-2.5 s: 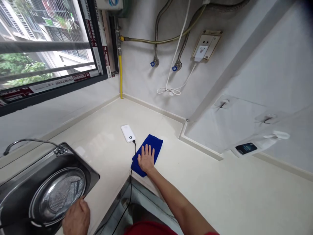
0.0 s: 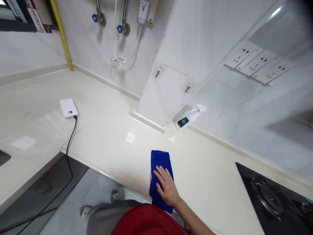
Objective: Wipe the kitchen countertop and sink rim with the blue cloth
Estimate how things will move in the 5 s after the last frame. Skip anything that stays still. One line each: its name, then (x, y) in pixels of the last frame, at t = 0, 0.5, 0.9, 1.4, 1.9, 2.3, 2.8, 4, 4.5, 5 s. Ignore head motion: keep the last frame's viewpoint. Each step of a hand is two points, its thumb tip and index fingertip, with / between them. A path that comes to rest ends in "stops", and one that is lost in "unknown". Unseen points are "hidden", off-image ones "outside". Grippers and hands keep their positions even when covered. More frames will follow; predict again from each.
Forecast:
blue cloth: (161, 181) (188, 188) (196, 186) (178, 167) (140, 148) (115, 128) (105, 118) (113, 141) (142, 160) (152, 160)
right hand: (158, 184)/(154, 172) (184, 189)/(180, 176) (193, 186)/(194, 173) (173, 171)/(176, 159) (135, 151)/(137, 140) (111, 133)/(111, 123) (100, 120)/(102, 112) (109, 145)/(107, 135) (141, 163)/(134, 154) (150, 166)/(144, 154)

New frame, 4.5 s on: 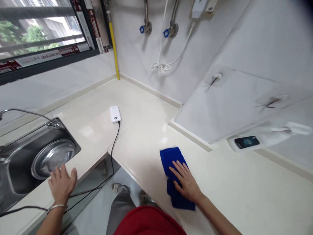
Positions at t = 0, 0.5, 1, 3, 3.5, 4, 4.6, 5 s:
blue cloth: (178, 178) (191, 182) (160, 148) (194, 188) (180, 155) (160, 130) (163, 125) (164, 122)
right hand: (177, 181)/(170, 168) (187, 187)/(182, 171) (157, 151)/(154, 140) (194, 183)/(197, 171) (179, 150)/(179, 139) (157, 126)/(160, 119) (161, 123)/(163, 115) (161, 123)/(164, 115)

